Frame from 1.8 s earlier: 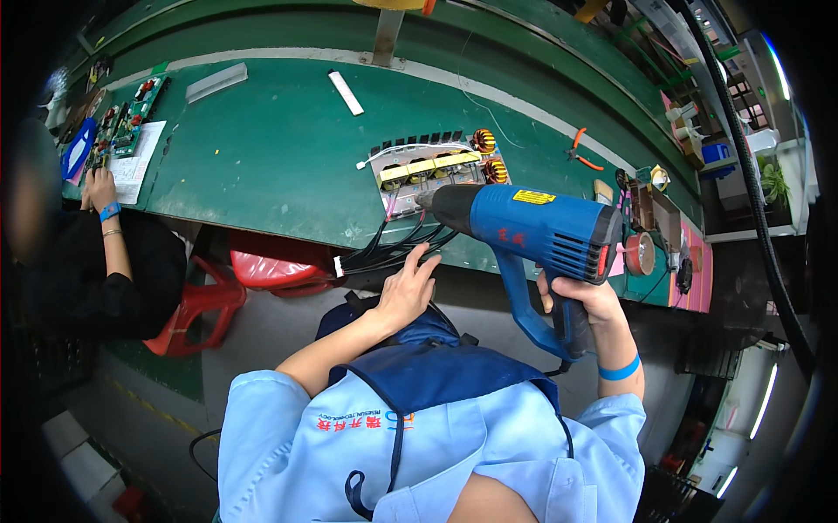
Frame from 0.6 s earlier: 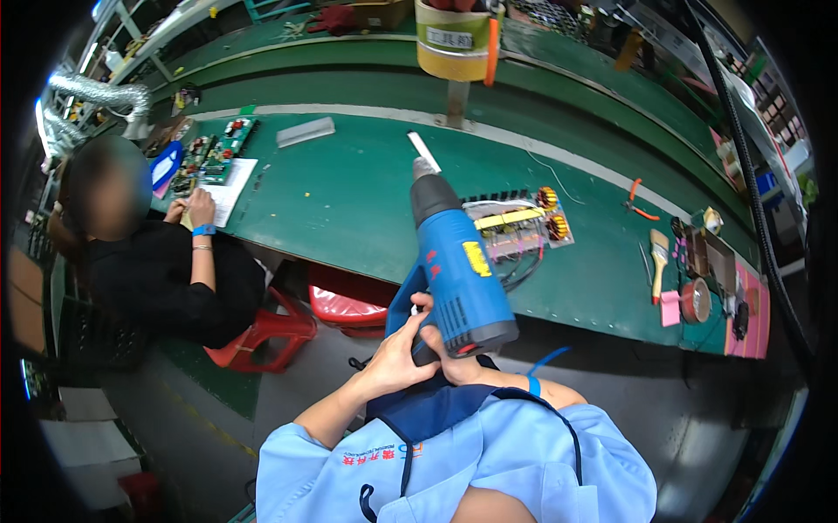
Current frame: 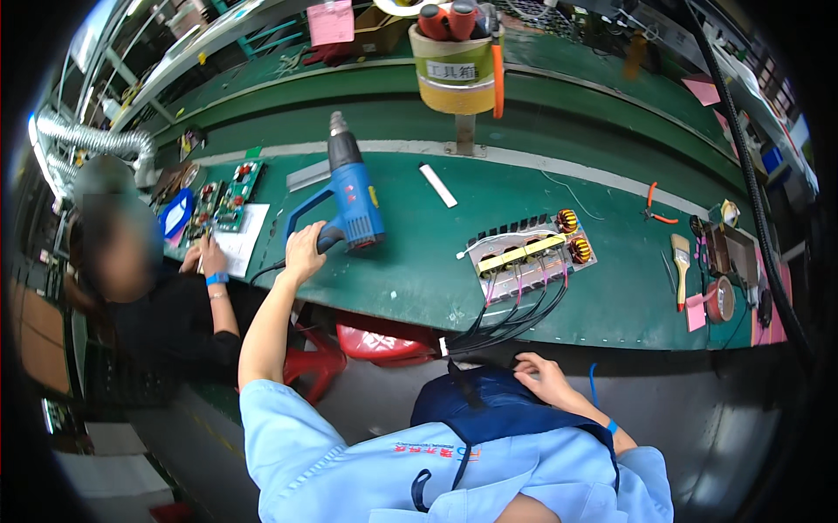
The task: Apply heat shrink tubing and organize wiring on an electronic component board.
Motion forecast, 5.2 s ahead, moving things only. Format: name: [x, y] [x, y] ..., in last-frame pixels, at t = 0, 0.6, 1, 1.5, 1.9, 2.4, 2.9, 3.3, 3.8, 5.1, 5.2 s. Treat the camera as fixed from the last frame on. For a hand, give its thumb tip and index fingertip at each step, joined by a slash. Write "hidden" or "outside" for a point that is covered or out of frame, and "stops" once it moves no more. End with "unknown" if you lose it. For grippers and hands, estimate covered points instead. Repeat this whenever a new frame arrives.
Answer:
blue heat gun: [352, 196] [337, 196] [330, 203] [354, 196] [422, 186] [457, 194] [423, 184] [426, 195] [418, 190] stops
silver aluminum heat sink: [312, 175] [312, 175] [312, 175] [312, 175] [312, 175] [367, 169] [387, 167] stops
black-sleeved wire bundle with white connector: [504, 324] [504, 324] [504, 324] [504, 324] [504, 324] [504, 324] [504, 324] [504, 324] [504, 324] [488, 346] [492, 343]
left hand: [321, 254]/[325, 225] [315, 246]/[315, 217] [277, 200]/[269, 200] [321, 212]/[315, 213] [350, 194]/[349, 186] [350, 185]/[349, 163] [362, 185]/[358, 176] [359, 263]/[354, 250] [430, 326]/[429, 318] [463, 377]/[458, 357] [468, 377]/[462, 356]
right hand: [517, 376]/[519, 359] [546, 379]/[549, 366] [533, 377]/[535, 365] [359, 283]/[359, 286] [380, 223]/[385, 221] [413, 234]/[418, 228] [384, 223]/[390, 219] [388, 222]/[393, 225] [488, 284]/[475, 281] [490, 326]/[482, 326] [493, 327]/[489, 324]

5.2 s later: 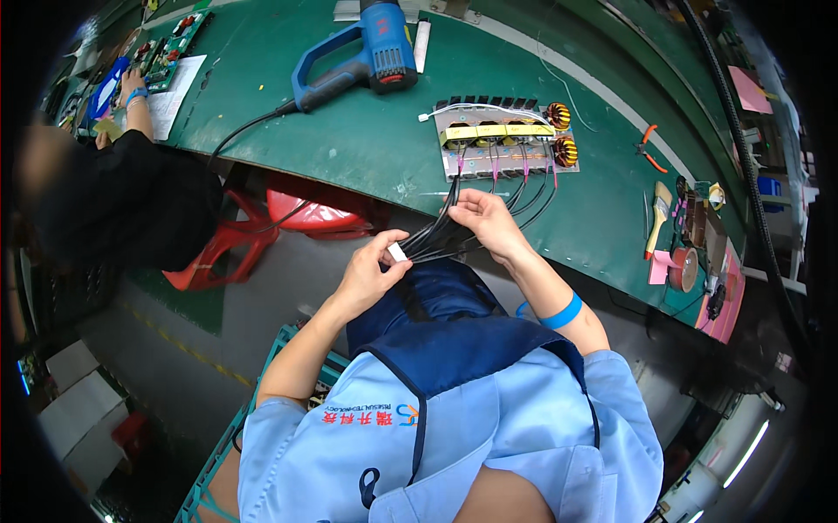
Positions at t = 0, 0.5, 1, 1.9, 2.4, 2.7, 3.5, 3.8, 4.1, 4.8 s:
black-sleeved wire bundle with white connector: [445, 229] [458, 235] [451, 236] [450, 222] [465, 220] [455, 211] [456, 231] [467, 216] [463, 229] [465, 237]
left hand: [409, 265]/[405, 238] [425, 271]/[427, 272] [414, 257]/[442, 270] [421, 259]/[432, 268] [430, 263]/[429, 269] [418, 246]/[421, 255] [422, 262]/[419, 247] [418, 263]/[418, 249] [430, 264]/[433, 266] [434, 275]/[433, 274]
right hand: [449, 208]/[443, 204] [433, 217]/[430, 218] [430, 213]/[428, 216] [486, 193]/[480, 196] [430, 260]/[433, 257] [434, 251]/[433, 259] [465, 196]/[461, 191] [425, 220]/[421, 229] [454, 186]/[445, 201] [451, 197]/[449, 210]

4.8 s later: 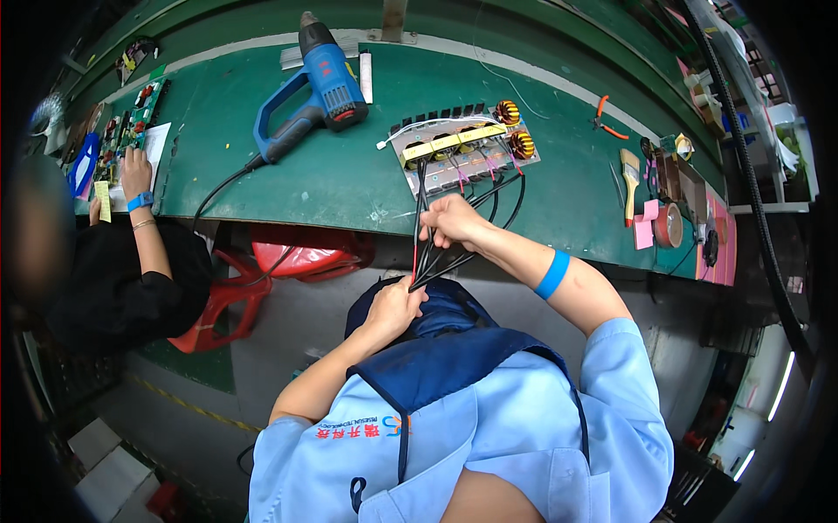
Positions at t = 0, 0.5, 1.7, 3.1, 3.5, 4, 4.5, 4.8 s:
black-sleeved wire bundle with white connector: [441, 248] [448, 241] [446, 242] [450, 246] [456, 247] [456, 239] [446, 245] [437, 230]
left hand: [421, 290]/[420, 290] [423, 289]/[418, 285] [415, 290]/[413, 287] [423, 296]/[416, 285] [415, 295]/[412, 283] [418, 295]/[411, 284] [413, 297]/[405, 288] [390, 294]/[384, 286]
right hand: [421, 213]/[422, 226] [469, 212]/[471, 217] [451, 190]/[460, 205] [445, 219]/[440, 233] [473, 214]/[467, 224] [469, 175]/[462, 185] [457, 188]/[448, 204] [454, 159]/[445, 175]

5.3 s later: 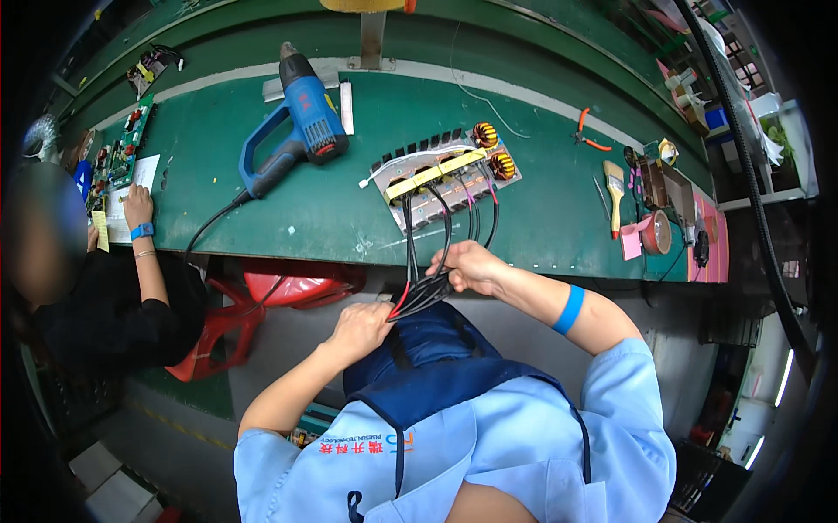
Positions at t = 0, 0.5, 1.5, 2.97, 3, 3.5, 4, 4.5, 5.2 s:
black-sleeved wire bundle with white connector: [435, 271] [436, 257] [442, 264] [432, 249] [429, 250] [447, 257] [432, 250] [438, 254] [447, 261]
right hand: [439, 257]/[434, 262] [442, 201]/[439, 207] [478, 217]/[481, 225] [460, 183]/[453, 198] [458, 183]/[450, 197] [472, 233]/[468, 243] [468, 185]/[466, 192] [487, 227]/[482, 235] [502, 208]/[493, 208]

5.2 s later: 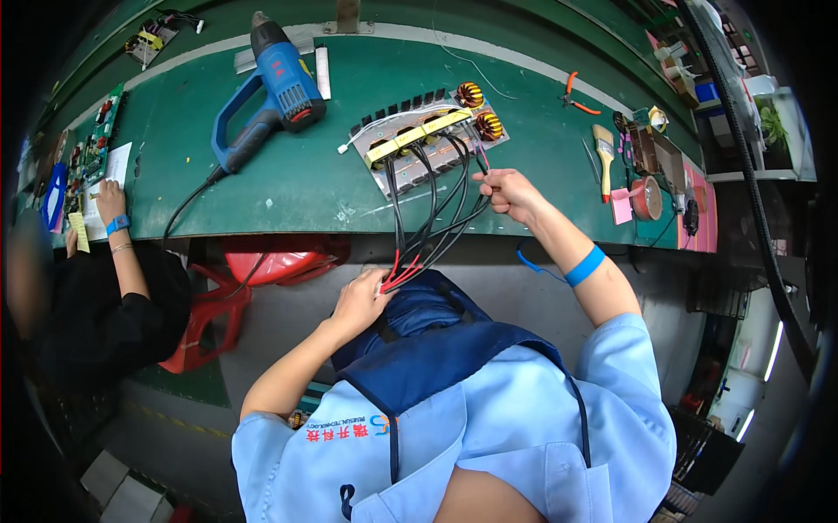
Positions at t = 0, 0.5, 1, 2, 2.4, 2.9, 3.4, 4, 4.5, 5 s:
black-sleeved wire bundle with white connector: [433, 229] [425, 225] [411, 218] [417, 220] [417, 218] [421, 220] [407, 211] [400, 210] [418, 226] [414, 218]
left hand: [390, 293]/[388, 272] [379, 286]/[380, 276] [352, 284]/[356, 273] [364, 286]/[365, 274] [360, 283]/[363, 272] [363, 290]/[366, 279] [344, 282]/[349, 270] [338, 276]/[340, 263] [363, 291]/[365, 285] [355, 292]/[352, 292]
right hand: [489, 173]/[479, 173] [471, 166]/[464, 164] [472, 160]/[464, 157] [484, 159]/[475, 152] [479, 163]/[468, 156] [481, 162]/[473, 154] [477, 128]/[470, 131] [477, 139]/[462, 149] [464, 218]/[449, 218] [482, 162]/[472, 153]

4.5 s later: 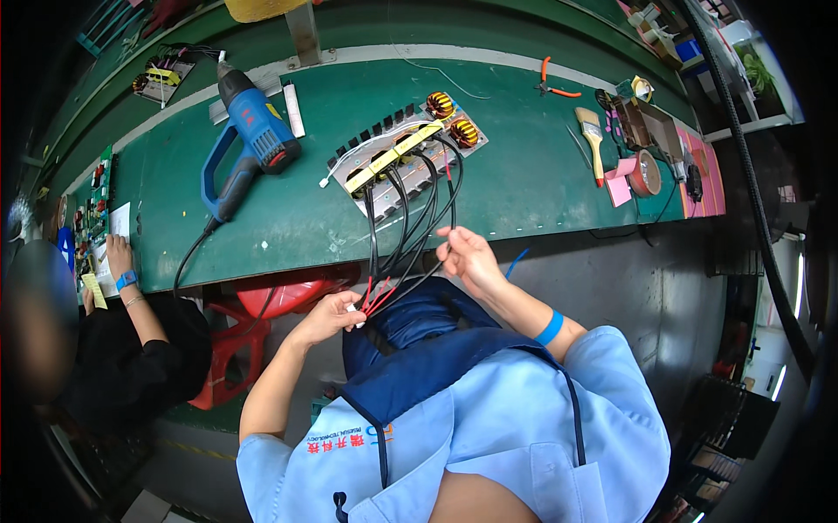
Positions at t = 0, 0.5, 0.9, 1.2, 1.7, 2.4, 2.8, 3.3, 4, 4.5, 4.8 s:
black-sleeved wire bundle with white connector: [410, 245] [404, 237] [382, 235] [350, 234] [331, 223] [343, 215] [339, 225] [351, 224] [356, 215] [362, 216] [350, 218]
left hand: [366, 315]/[368, 308] [358, 317]/[356, 317] [330, 300]/[330, 296] [290, 282]/[294, 268] [266, 255]/[268, 241] [337, 230]/[325, 224] [336, 242]/[323, 230] [367, 230]/[342, 226] [369, 229]/[351, 217] [364, 229]/[353, 213] [348, 232]/[336, 217]
right hand: [453, 231]/[439, 232] [465, 170]/[454, 162] [464, 179]/[467, 161] [411, 221]/[378, 182] [375, 194]/[362, 171] [369, 209]/[352, 175] [353, 197]/[350, 192] [359, 203]/[354, 195] [369, 203]/[359, 190] [373, 204]/[367, 189] [373, 203]/[357, 186]

